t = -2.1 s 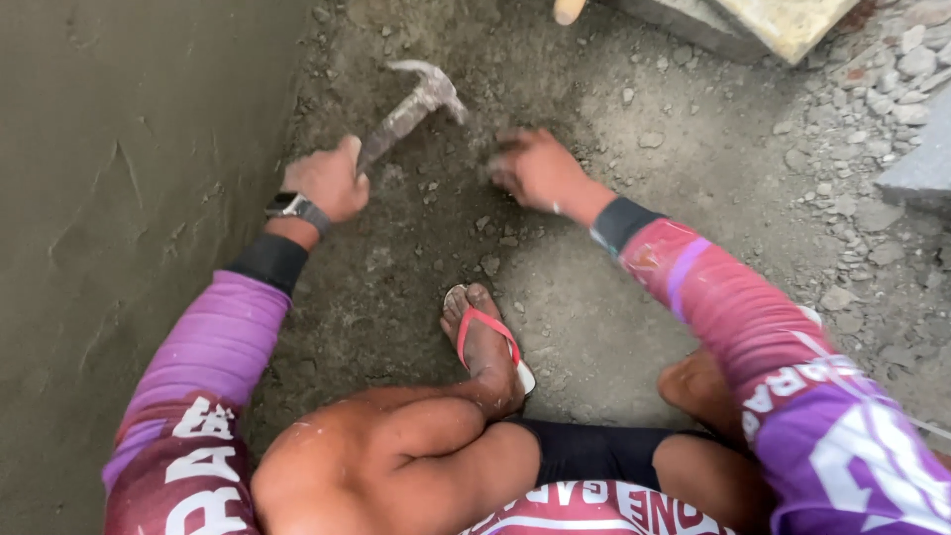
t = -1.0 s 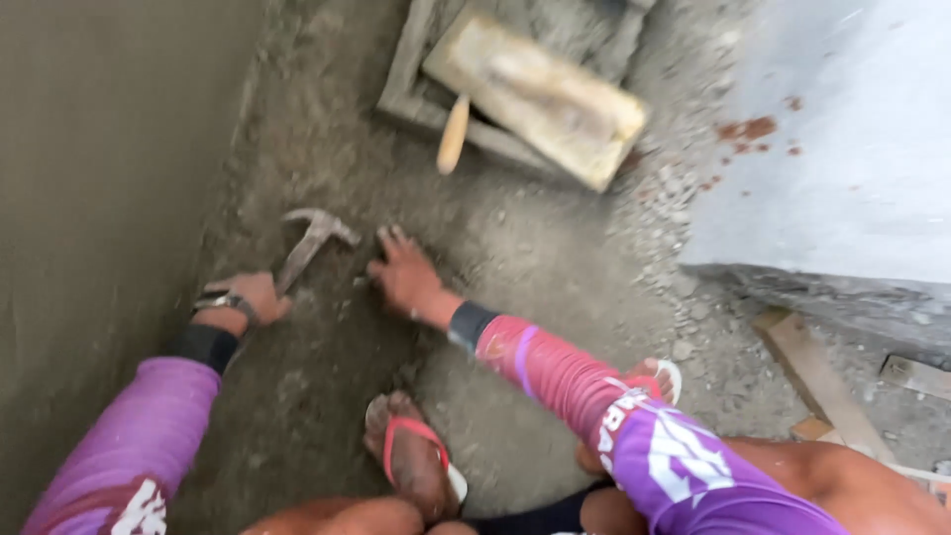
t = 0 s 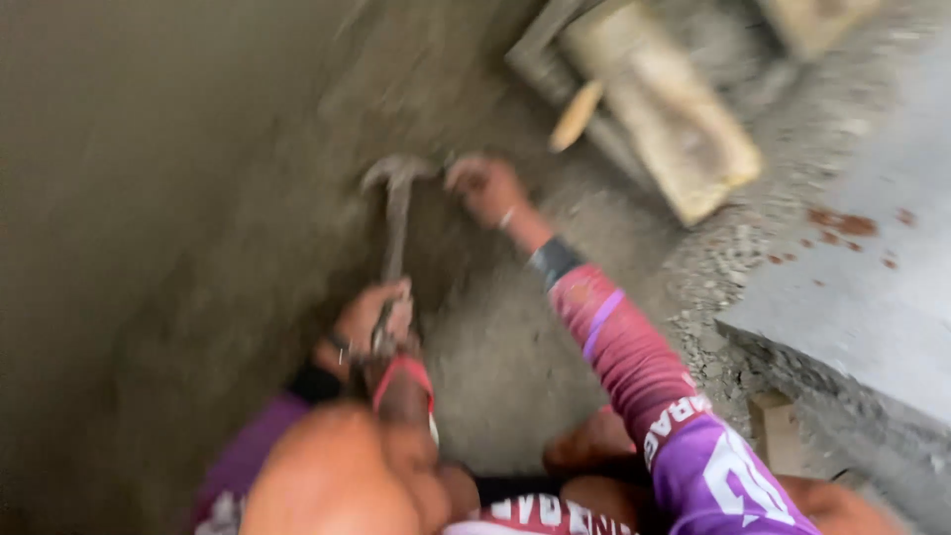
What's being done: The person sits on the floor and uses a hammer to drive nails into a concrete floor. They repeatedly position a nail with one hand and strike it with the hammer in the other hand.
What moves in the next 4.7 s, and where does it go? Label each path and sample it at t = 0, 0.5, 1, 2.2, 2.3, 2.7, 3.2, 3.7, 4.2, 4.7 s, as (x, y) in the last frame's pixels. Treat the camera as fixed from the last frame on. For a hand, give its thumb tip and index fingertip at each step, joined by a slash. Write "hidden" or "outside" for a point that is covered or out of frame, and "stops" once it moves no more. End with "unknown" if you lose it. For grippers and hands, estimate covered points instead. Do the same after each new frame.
claw hammer: (397, 230) (379, 269) (380, 242) (340, 249) (373, 252) (371, 248) (356, 251) (363, 258) (335, 212) (354, 226)
small metal nail: hidden (430, 169) (424, 182) (417, 186) (417, 187) (417, 186) (431, 190) (425, 182) (419, 175) (418, 173)
left hand: (408, 290)/(403, 308) (402, 340)/(395, 343) (393, 323)/(384, 330) (388, 322)/(379, 323) (391, 329)/(381, 331) (392, 326)/(385, 329) (388, 317)/(388, 326) (382, 325)/(370, 339) (364, 291)/(352, 302) (384, 301)/(372, 305)
right hand: (456, 189)/(448, 183) (436, 174)/(432, 171) (432, 184)/(424, 183) (428, 187)/(419, 187) (425, 189)/(420, 186) (427, 186)/(420, 186) (439, 194)/(434, 194) (453, 178)/(455, 177) (431, 175)/(431, 191) (429, 177)/(420, 176)

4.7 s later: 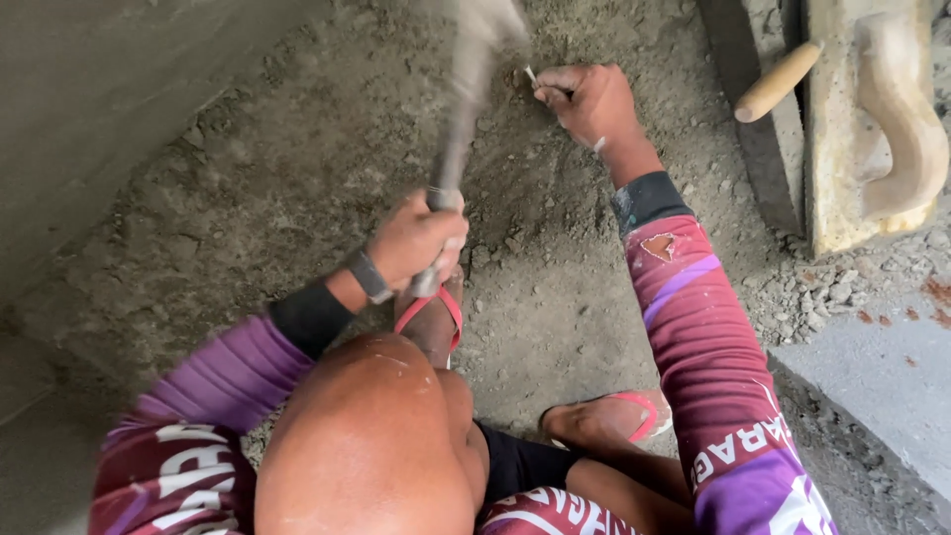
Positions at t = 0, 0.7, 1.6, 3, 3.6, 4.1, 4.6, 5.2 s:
claw hammer: (458, 126) (457, 130) (453, 161) (464, 185) (425, 158) (437, 141) (451, 91) (453, 105)
small metal nail: (532, 77) (531, 83) (532, 99) hidden hidden (543, 88) (541, 92) (544, 101)
left hand: (464, 228)/(452, 230) (462, 230)/(443, 234) (450, 256)/(432, 253) (471, 256)/(460, 265) (425, 202)/(399, 189) (438, 189)/(427, 181) (456, 122)/(430, 102) (441, 142)/(420, 133)
right hand: (544, 87)/(534, 82) (543, 87)/(533, 96) (542, 106)/(535, 113) (596, 102)/(594, 94) (519, 244)/(520, 229) (543, 94)/(538, 97) (542, 97)/(543, 114) (543, 105)/(551, 123)

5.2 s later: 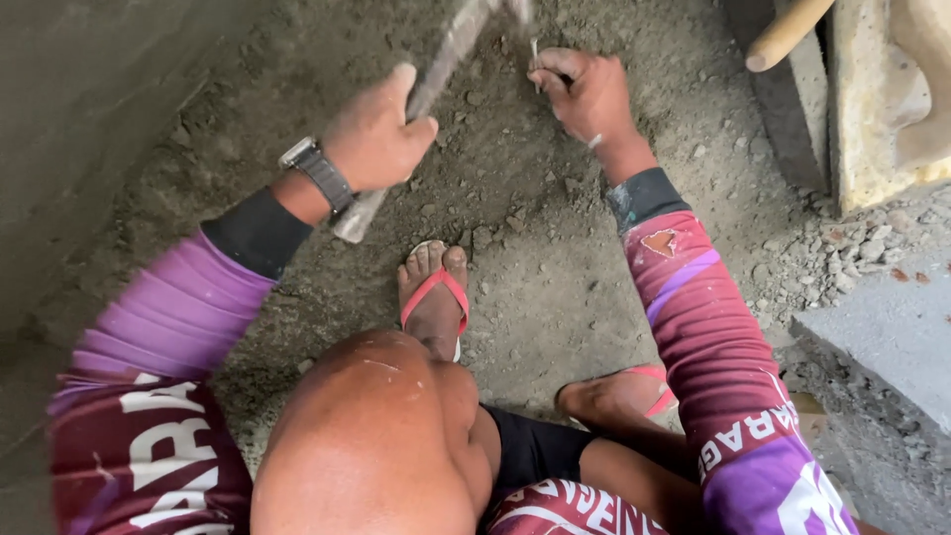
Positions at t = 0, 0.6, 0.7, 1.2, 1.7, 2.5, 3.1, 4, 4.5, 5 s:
claw hammer: (434, 77) (435, 102) (444, 80) (497, 53) (498, 36) (485, 79) (392, 199) (414, 186) (429, 181) (401, 188)
small metal nail: (535, 64) (547, 68) (549, 69) (560, 69) (555, 71) (542, 89) (522, 94) (494, 101) (499, 105) (488, 121)
left hand: (425, 118)/(402, 111) (431, 143)/(409, 101) (435, 127)/(416, 100) (465, 99)/(454, 71) (498, 68)/(508, 6) (455, 124)/(444, 105) (406, 242)/(401, 259) (453, 231)/(440, 233) (459, 227)/(449, 228) (442, 225)/(439, 230)
right hand: (534, 69)/(544, 87) (546, 75)/(545, 86) (539, 75)/(543, 84) (555, 74)/(548, 84) (554, 79)/(548, 91) (537, 93)/(538, 98) (496, 156)/(486, 150) (504, 101)/(492, 89) (507, 105)/(500, 95) (497, 118)/(486, 108)

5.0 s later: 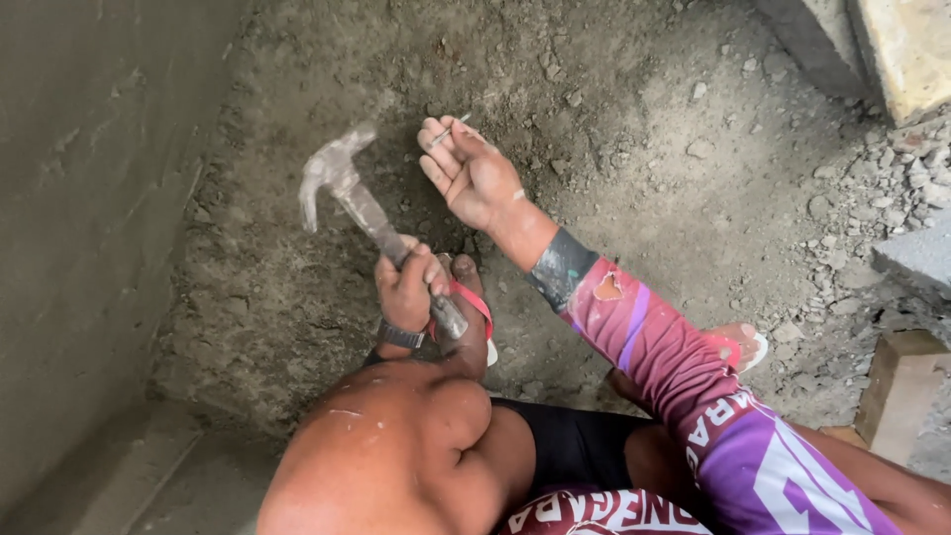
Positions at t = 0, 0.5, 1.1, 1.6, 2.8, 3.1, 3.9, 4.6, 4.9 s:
claw hammer: (376, 223) (396, 221) (404, 225) (372, 236) (380, 207) (382, 203) (411, 187) (393, 200) (394, 200)
small metal nail: (449, 131) (450, 127) (458, 127) (446, 120) (452, 101) (448, 95) (459, 78) (441, 91) (443, 94)
left hand: (424, 248)/(424, 253) (436, 250)/(434, 260) (438, 259)/(439, 266) (428, 256)/(433, 265) (427, 229)/(428, 245) (426, 227)/(423, 246) (446, 216)/(440, 220) (431, 228)/(428, 236) (435, 236)/(431, 250)
right hand: (456, 126)/(443, 118) (458, 122)/(446, 114) (465, 122)/(452, 116) (453, 115)/(441, 111) (461, 93)/(449, 87) (455, 94)/(444, 88) (465, 75)/(453, 70) (448, 88)/(432, 78) (446, 91)/(432, 86)

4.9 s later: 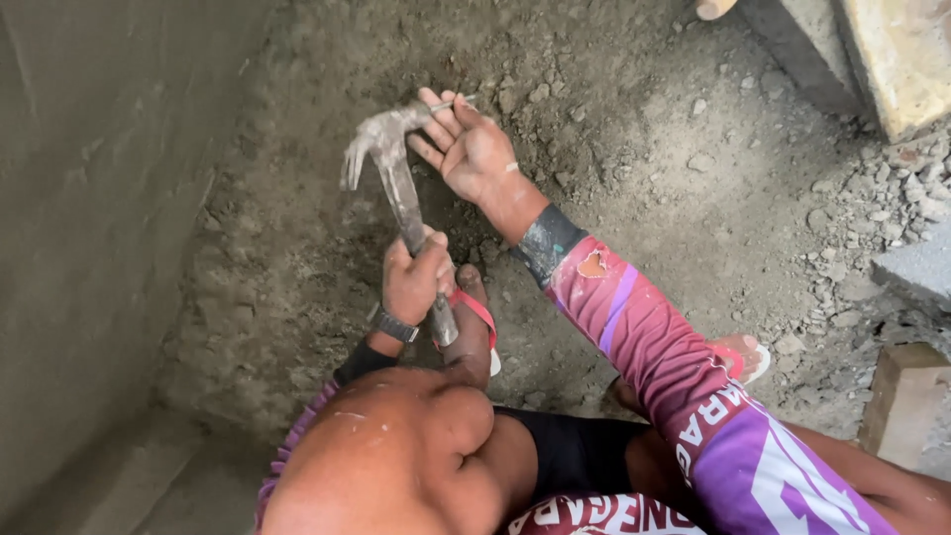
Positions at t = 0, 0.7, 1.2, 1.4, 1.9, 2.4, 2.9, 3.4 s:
claw hammer: (404, 205) (402, 220) (379, 223) (382, 217) (366, 211) (376, 214) (330, 227) (372, 212)
small metal nail: (453, 103) (446, 121) (439, 122) (438, 95) (443, 94) (427, 108) stops
left hand: (443, 241)/(439, 255) (435, 247)/(437, 267) (423, 252)/(425, 261) (423, 245)/(421, 255) (417, 225)/(418, 249) (423, 244)/(421, 260) (396, 239)/(397, 256) (415, 253)/(418, 249)
right hand: (457, 100)/(443, 95) (451, 116)/(436, 115) (446, 115)/(431, 113) (445, 91)/(422, 89) (453, 89)/(436, 89) (436, 102)/(415, 104) stops

